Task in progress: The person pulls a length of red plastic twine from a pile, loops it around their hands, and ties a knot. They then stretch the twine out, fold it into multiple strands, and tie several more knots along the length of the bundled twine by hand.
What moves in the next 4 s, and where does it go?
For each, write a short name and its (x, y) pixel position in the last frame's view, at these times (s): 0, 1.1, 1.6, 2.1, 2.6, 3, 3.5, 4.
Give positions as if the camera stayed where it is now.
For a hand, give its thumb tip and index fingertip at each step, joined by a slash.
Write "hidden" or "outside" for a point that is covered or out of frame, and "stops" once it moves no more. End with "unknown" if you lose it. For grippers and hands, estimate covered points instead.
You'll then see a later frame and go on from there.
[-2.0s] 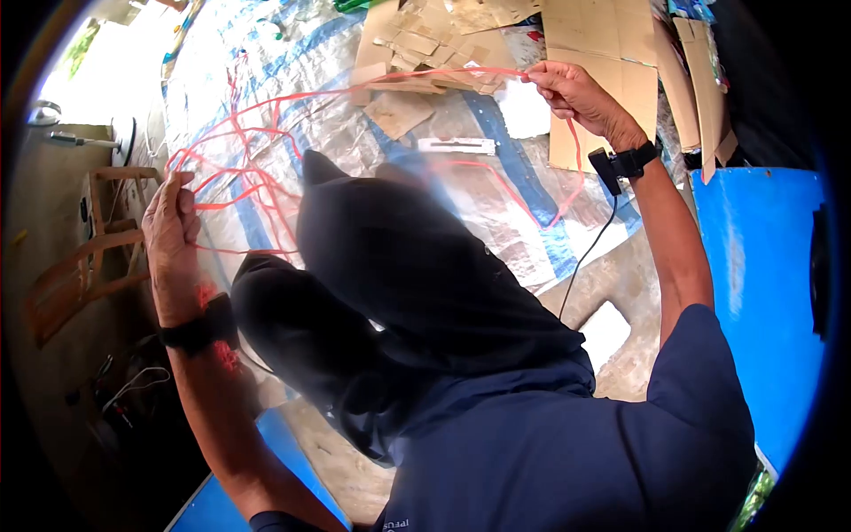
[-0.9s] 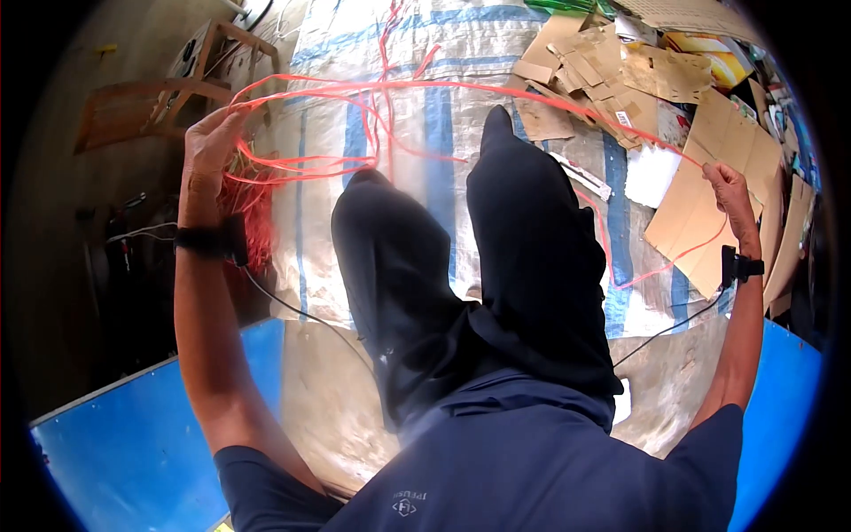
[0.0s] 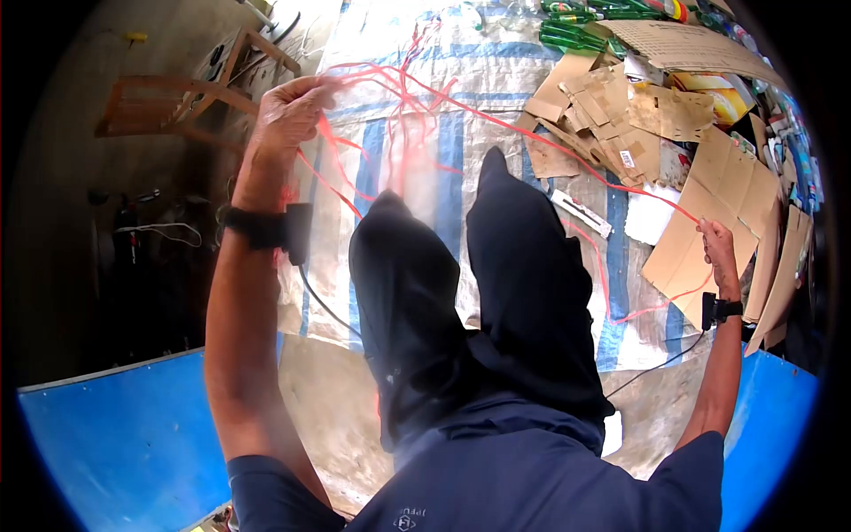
red plastic twine: (439, 96) (428, 102) (479, 110) (453, 133) (436, 123) (424, 128) (477, 154) (506, 185)
red plastic twine: (399, 153) (399, 153) (399, 153) (399, 153) (399, 153) (399, 153) (399, 153) (370, 183)
left hand: (332, 81)/(338, 80) (355, 52)/(370, 49) (331, 50)/(354, 39) (322, 60)/(343, 49) (317, 59)/(341, 46) (394, 42)/(409, 39) (387, 190)/(374, 186) (405, 216)/(384, 209)
right hand: (703, 215)/(699, 228) (746, 323)/(743, 336) (721, 297)/(719, 309) (699, 268)/(700, 279) (599, 205)/(595, 198) (430, 152)/(420, 139) (551, 154)/(549, 171) (608, 190)/(602, 203)

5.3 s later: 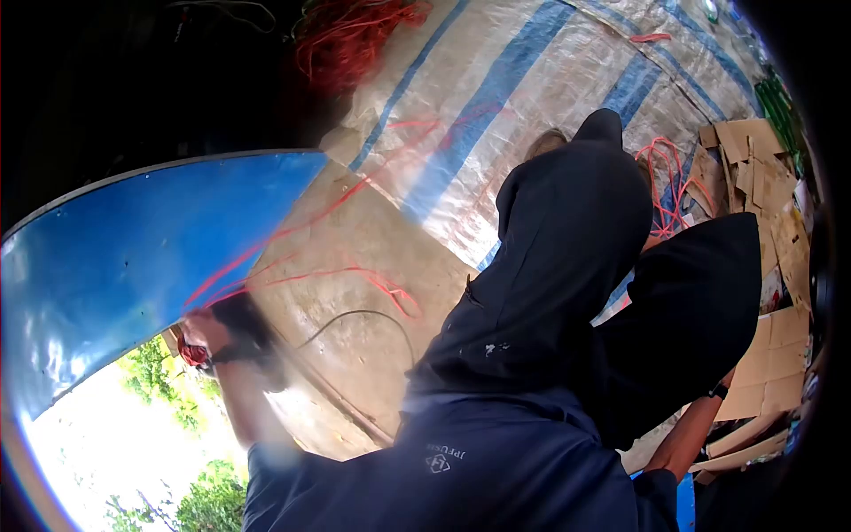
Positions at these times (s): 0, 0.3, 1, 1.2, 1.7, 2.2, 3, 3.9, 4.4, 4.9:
red plastic twine: (664, 180) (668, 183) (744, 142) (746, 256) (773, 227) (784, 249) (760, 314) hidden (765, 180) hidden
red plastic twine: (286, 246) (267, 295) (354, 286) stops
left hand: (189, 307)/(195, 306) (163, 317)/(161, 315) (744, 142)/(767, 121) (760, 173)/(758, 156) (775, 168)/(760, 157) unknown
right hand: (748, 305)/(736, 300) (768, 301)/(762, 294) (753, 170)/(738, 181) (749, 169)/(735, 175) unknown

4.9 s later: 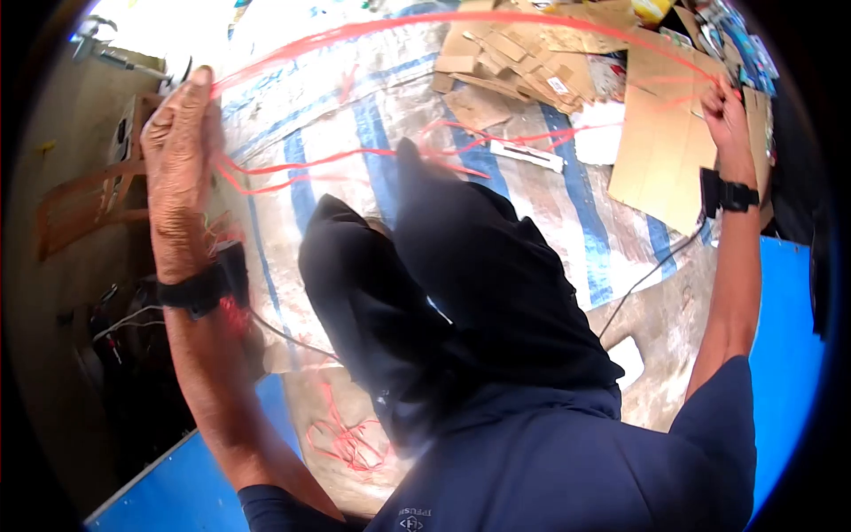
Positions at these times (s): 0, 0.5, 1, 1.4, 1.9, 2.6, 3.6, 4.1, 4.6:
red plastic twine: (452, 17) (412, 86) (446, 101) (420, 79) (397, 73) (429, 58) (452, 113) (460, 111) (444, 110)
left hand: (202, 72)/(208, 100) (210, 135)/(207, 171) (224, 175)/(233, 180) (240, 155)/(255, 164) (269, 41)/(298, 43) (252, 36)/(272, 31) (292, 65)/(304, 61) (305, 79)/(317, 78) (296, 92)/(307, 91)
right hand: (719, 71)/(717, 79) (710, 85)/(701, 85) (705, 90)/(697, 89) (677, 82)/(670, 85) (493, 92)/(478, 88) (522, 74)/(516, 94) (593, 170)/(591, 170) (579, 189)/(590, 183) (587, 162)/(580, 165)

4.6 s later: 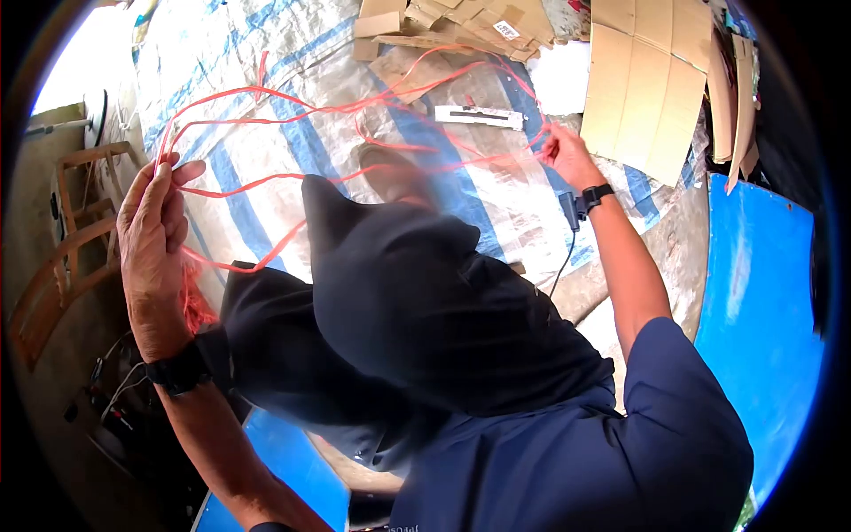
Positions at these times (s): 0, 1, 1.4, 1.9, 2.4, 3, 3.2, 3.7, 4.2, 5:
red plastic twine: (359, 104) (372, 109) (392, 132) (357, 192) (297, 100) (245, 112) (230, 113) (255, 126) (174, 268) (169, 226)
left hand: (161, 164)/(176, 151) (166, 168)/(174, 158) (157, 159)/(171, 154) (160, 87)/(257, 56) (345, 126)/(338, 55) (132, 222)/(142, 196) (91, 247)/(114, 241) (51, 270)/(72, 269) (29, 209)/(39, 203) unknown
right hand: (552, 121)/(544, 124) (609, 87)/(584, 85) (687, 47)/(645, 21) unknown

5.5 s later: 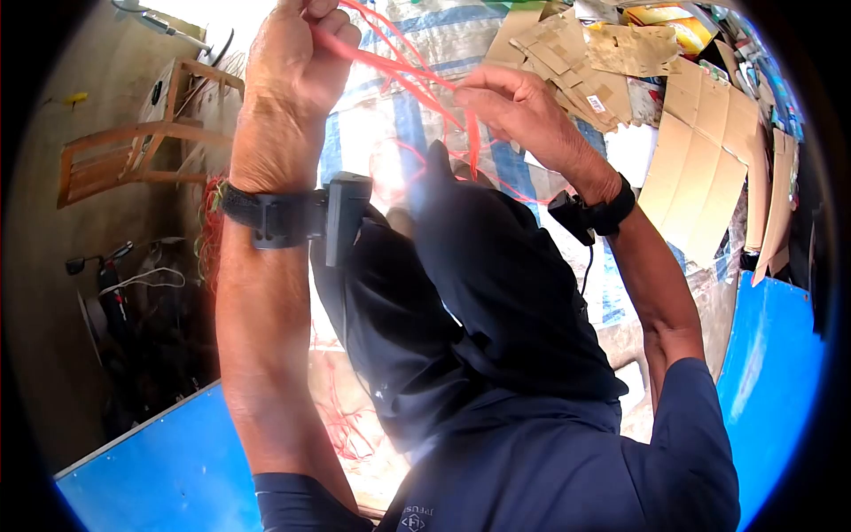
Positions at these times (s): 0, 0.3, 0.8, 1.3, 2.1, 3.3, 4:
red plastic twine: (412, 74) (419, 88) (416, 79) (431, 73) (430, 66) (496, 92) (517, 124)
left hand: outside outside (331, 15)/(361, 22) (370, 4)/(413, 33) (425, 36)/(437, 31) (488, 108)/(453, 133) (391, 167)/(368, 174)
right hand: (466, 93)/(461, 99) (456, 95)/(449, 101) (458, 87)/(449, 96) (468, 45)/(454, 53) (442, 51)/(436, 50) (530, 9)/(523, 21) (650, 78)/(645, 81)

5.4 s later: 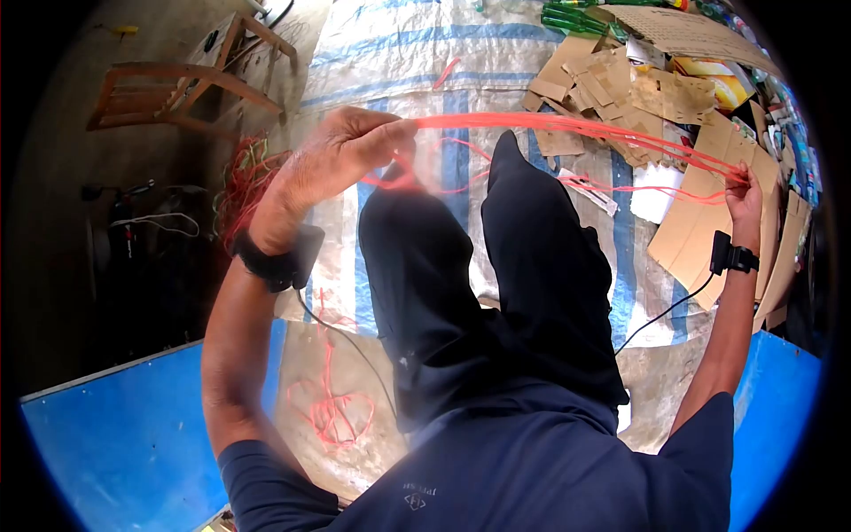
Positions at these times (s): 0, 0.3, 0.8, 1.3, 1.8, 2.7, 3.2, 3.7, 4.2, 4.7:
red plastic twine: (545, 122) (548, 124) (547, 143) (531, 129) (524, 137) (532, 140) (527, 140) (524, 136) (516, 134) (524, 146)
left hand: (409, 117)/(397, 154) (402, 120)/(396, 155) (406, 146)/(396, 174) (365, 157)/(381, 151) (360, 153)/(361, 168) (379, 157)/(386, 165) (370, 163)/(379, 167) (357, 179)/(371, 163) (341, 196)/(366, 153) (347, 183)/(373, 175)
right hand: (746, 165)/(740, 158) (749, 175)/(741, 169) (758, 184)/(752, 177) (749, 175)/(745, 172) (749, 174)/(746, 174) (760, 178)/(761, 187) (761, 174)/(761, 185) (761, 172)/(761, 184) (751, 159)/(749, 164) (762, 167)/(757, 165)

